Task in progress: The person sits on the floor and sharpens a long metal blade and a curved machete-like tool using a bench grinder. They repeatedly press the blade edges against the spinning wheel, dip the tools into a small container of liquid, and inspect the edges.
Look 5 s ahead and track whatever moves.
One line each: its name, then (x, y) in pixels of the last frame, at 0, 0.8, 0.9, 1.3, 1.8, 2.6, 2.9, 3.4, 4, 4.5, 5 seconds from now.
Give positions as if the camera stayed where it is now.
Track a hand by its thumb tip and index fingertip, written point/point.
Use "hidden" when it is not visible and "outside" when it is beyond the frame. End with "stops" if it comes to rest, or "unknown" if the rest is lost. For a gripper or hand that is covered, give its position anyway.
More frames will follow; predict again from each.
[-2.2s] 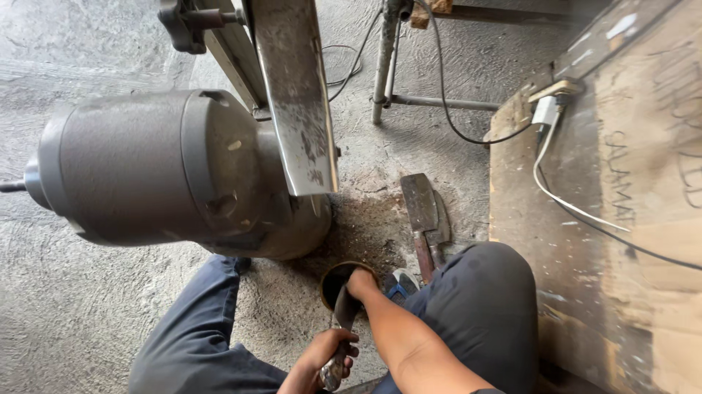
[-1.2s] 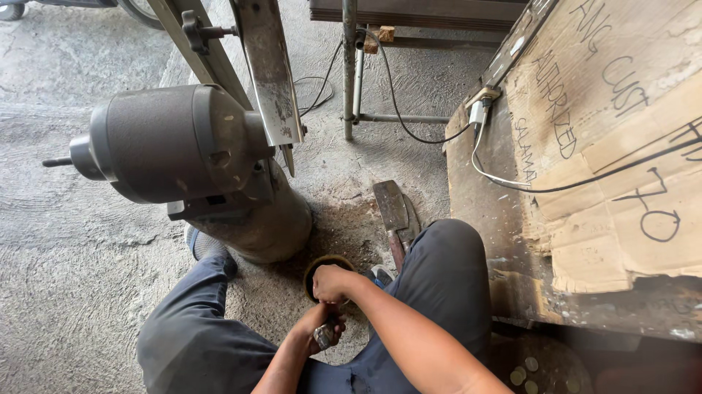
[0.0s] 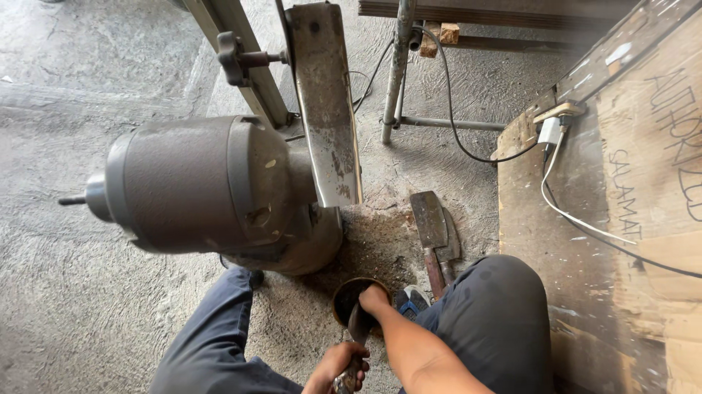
steel cleaver with black handle: (356, 332) (355, 334) (349, 329) (336, 361) (351, 321) (357, 316) (357, 302) (349, 276) (360, 317) (357, 288) (351, 236)
left hand: (363, 349)/(367, 357) (363, 337)/(364, 347) (353, 342)/(355, 350) outside/(347, 386) (380, 386)/(361, 337) (390, 393)/(372, 343) (389, 372)/(374, 327) (378, 338)/(363, 298) outside/(377, 359) (391, 367)/(374, 321) (376, 273)/(368, 243)
right hand: (359, 288)/(362, 293) (347, 311)/(342, 313) (351, 286)/(348, 291) (358, 267)/(367, 285) (347, 201)/(337, 221) (351, 208)/(346, 231) (355, 189)/(343, 211) (350, 171)/(339, 189) (353, 216)/(350, 240) (357, 187)/(351, 208) (356, 143)/(340, 167)

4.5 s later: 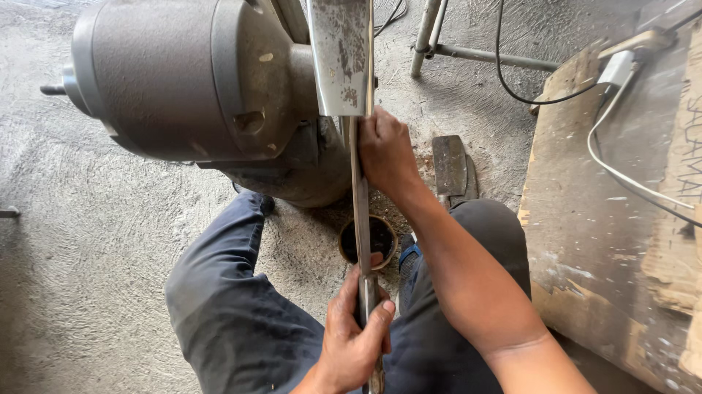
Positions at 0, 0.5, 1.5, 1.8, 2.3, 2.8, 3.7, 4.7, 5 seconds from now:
steel cleaver with black handle: (362, 224) (360, 167) (356, 184) (355, 243) (375, 234) (359, 201) (358, 127) (364, 263) (376, 293)
left hand: (389, 305)/(377, 258) (382, 205)/(378, 175) (380, 244)/(378, 209) (380, 325)/(373, 277) (328, 324)/(315, 268) (380, 271)/(371, 222) (378, 164)/(383, 143) (403, 364)/(390, 308) (390, 336)/(407, 323)
right hand: (372, 116)/(364, 140) (375, 61)/(356, 92) (361, 115)/(360, 121) (360, 151)/(357, 162) (401, 167)/(360, 176) (371, 105)/(355, 131) (376, 50)/(360, 78) (363, 172)/(357, 199) (400, 234)/(389, 228)

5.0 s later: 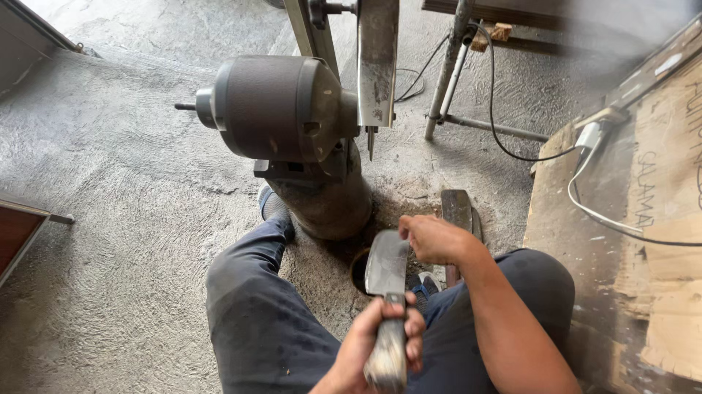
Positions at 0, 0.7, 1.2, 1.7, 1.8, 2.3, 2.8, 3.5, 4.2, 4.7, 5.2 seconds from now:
steel cleaver with black handle: (387, 282) (434, 188) (421, 179) (396, 175) (391, 175) (377, 184) (378, 187) (378, 175) (380, 169) (385, 136) (391, 122)
left hand: (397, 305)/(411, 299) (431, 314)/(438, 320) (377, 259)/(394, 248) (396, 248)/(400, 242) (394, 251)/(388, 227) (391, 254)/(396, 254) (395, 255)/(394, 237) (392, 245)/(390, 226) (393, 233)/(401, 233) (400, 179)/(399, 170) (401, 160)/(405, 167)
right hand: (410, 242)/(402, 237) (411, 210)/(408, 197) (417, 198)/(407, 189) (402, 158)/(387, 179) (398, 154)/(382, 178) (384, 154)/(378, 175) (387, 157)/(380, 172) (385, 145)/(379, 165) (389, 139)/(381, 162) (397, 108)/(385, 135) (401, 111)/(391, 133)

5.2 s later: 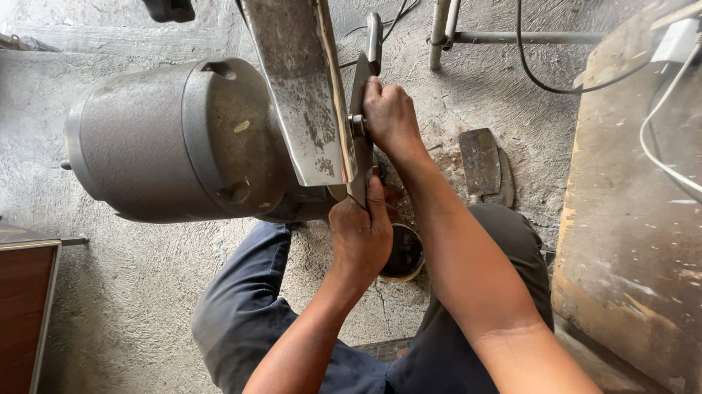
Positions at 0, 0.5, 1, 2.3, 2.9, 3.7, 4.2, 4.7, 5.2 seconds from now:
steel cleaver with black handle: (361, 109) (362, 103) (354, 160) (390, 227) (358, 155) (354, 220) (374, 239) (352, 191) (358, 119)
left hand: (377, 181)/(387, 178) (375, 164)/(390, 188) (378, 240)/(385, 232) (365, 335)/(338, 296) (384, 227)/(395, 221) (387, 319)/(395, 304) (341, 352)/(328, 300) (379, 282)/(387, 270) (381, 187)/(384, 173)
right hand: (375, 80)/(368, 113) (381, 76)/(368, 108) (363, 116)/(355, 141) (399, 190)/(363, 208) (351, 109)/(356, 120) (360, 177)/(358, 200) (384, 212)/(349, 228) (363, 142)/(356, 169) (370, 73)/(359, 105)

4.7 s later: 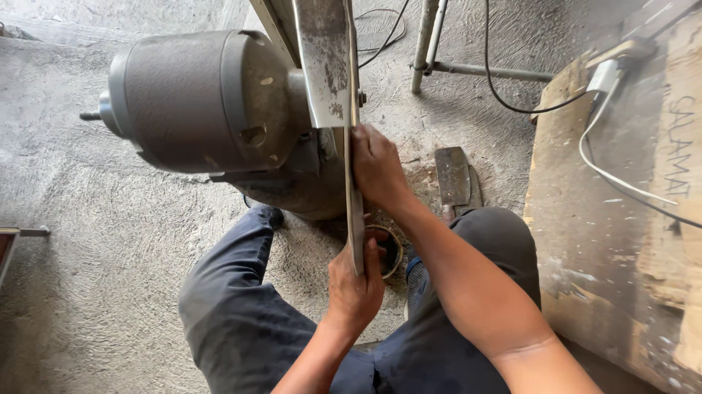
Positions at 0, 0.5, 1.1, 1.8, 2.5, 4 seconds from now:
steel cleaver with black handle: (352, 164) (359, 107) (366, 81) (348, 193) (403, 298) (365, 249)
left hand: (373, 239)/(380, 232) (378, 159)/(380, 150) (376, 138)/(380, 133) (374, 276)/(381, 268) (375, 338)/(427, 349) (401, 319)/(393, 296)
right hand: (363, 125)/(354, 151) (370, 72)/(358, 100) (381, 63)/(368, 89) (353, 163)/(354, 182) (401, 313)/(393, 280) (364, 170)/(361, 182)

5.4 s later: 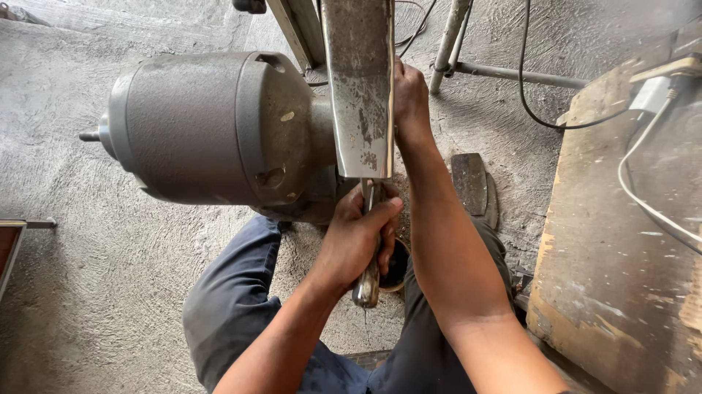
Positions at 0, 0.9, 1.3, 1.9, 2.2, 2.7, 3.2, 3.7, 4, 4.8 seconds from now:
steel cleaver with black handle: (371, 184) (375, 306) (382, 299) (387, 273) (370, 248) (373, 201) (368, 264) (383, 268) (383, 250) (377, 182)
left hand: (397, 203)/(394, 203) (382, 362)/(382, 354) (386, 358)/(386, 351) (395, 367)/(394, 350) (397, 314)/(391, 299) (400, 249)/(397, 240) (394, 341)/(391, 321) (342, 349)/(329, 316) (356, 343)/(342, 299) (403, 234)/(408, 208)
right hand: (400, 55)/(382, 87) (461, 327)/(488, 334) (435, 310)/(470, 262) (429, 173)/(411, 189) (384, 138)/(372, 146) (391, 90)/(371, 110) (381, 152)/(376, 168) (425, 189)/(378, 198) (413, 176)/(374, 189) (395, 80)/(376, 111)

